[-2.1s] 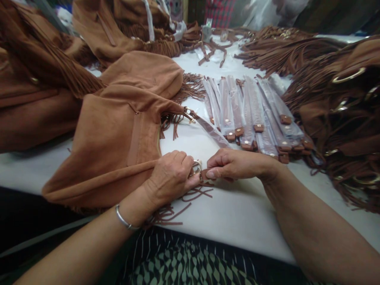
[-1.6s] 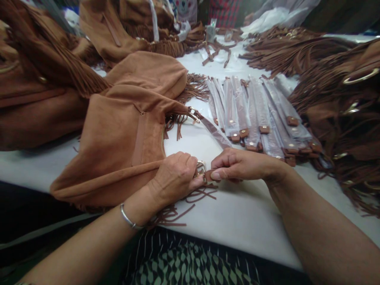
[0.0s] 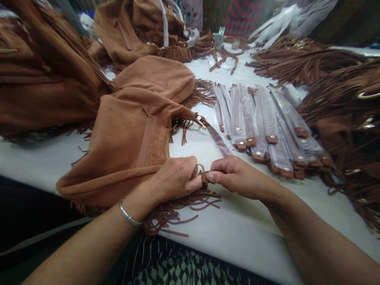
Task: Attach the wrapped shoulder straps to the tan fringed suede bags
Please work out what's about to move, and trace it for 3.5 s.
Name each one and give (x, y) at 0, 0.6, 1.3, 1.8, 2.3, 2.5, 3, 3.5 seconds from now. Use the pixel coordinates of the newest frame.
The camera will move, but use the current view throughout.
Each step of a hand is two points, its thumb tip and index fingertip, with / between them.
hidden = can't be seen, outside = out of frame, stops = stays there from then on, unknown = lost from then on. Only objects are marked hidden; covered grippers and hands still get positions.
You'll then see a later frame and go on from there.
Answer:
tan fringed suede bag: (126, 144) (122, 147) (125, 156) (131, 148) (136, 141) (129, 149) (126, 147) (142, 146)
plastic-wrapped shoulder strap: (223, 147) (230, 145) (235, 149) (231, 152) (229, 150) (225, 141) (210, 146) (223, 151)
right hand: (206, 175)/(220, 185) (204, 170)/(211, 178) (211, 171)/(213, 177) (207, 179)/(211, 177) (211, 169)/(211, 167) (213, 171)/(216, 175) (213, 173)/(221, 177) (216, 179)/(230, 185)

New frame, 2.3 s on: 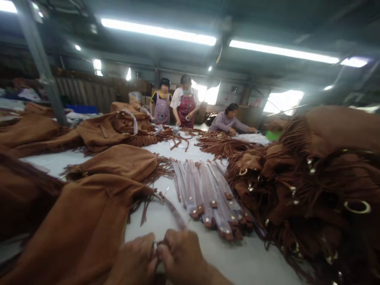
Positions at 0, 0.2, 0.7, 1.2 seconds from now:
tan fringed suede bag: (83, 230) (72, 243) (68, 242) (89, 234)
plastic-wrapped shoulder strap: (179, 219) (173, 212) (158, 220) (167, 223)
left hand: (152, 246)/(153, 250) (156, 255)/(154, 257) (160, 268)/(153, 259) (170, 276)/(161, 260)
right hand: (164, 246)/(165, 244) (163, 248)/(167, 253) (159, 251)/(169, 253) (159, 257)/(176, 261)

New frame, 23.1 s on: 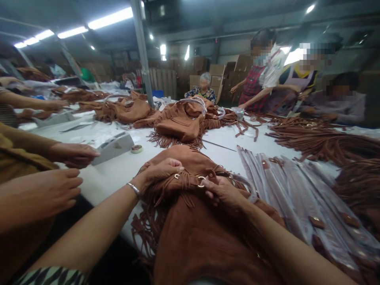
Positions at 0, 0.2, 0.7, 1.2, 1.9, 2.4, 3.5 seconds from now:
left hand: (185, 169)/(179, 173) (187, 165)/(189, 157) (208, 188)/(202, 172) (207, 192)/(206, 185) (210, 195)/(206, 185) (210, 197)/(206, 187) (206, 203)/(203, 195)
right hand: (202, 180)/(205, 186) (203, 178)/(208, 185) (210, 176)/(210, 185) (213, 181)/(218, 193) (211, 181)/(212, 190) (218, 176)/(221, 187) (207, 185)/(218, 195)

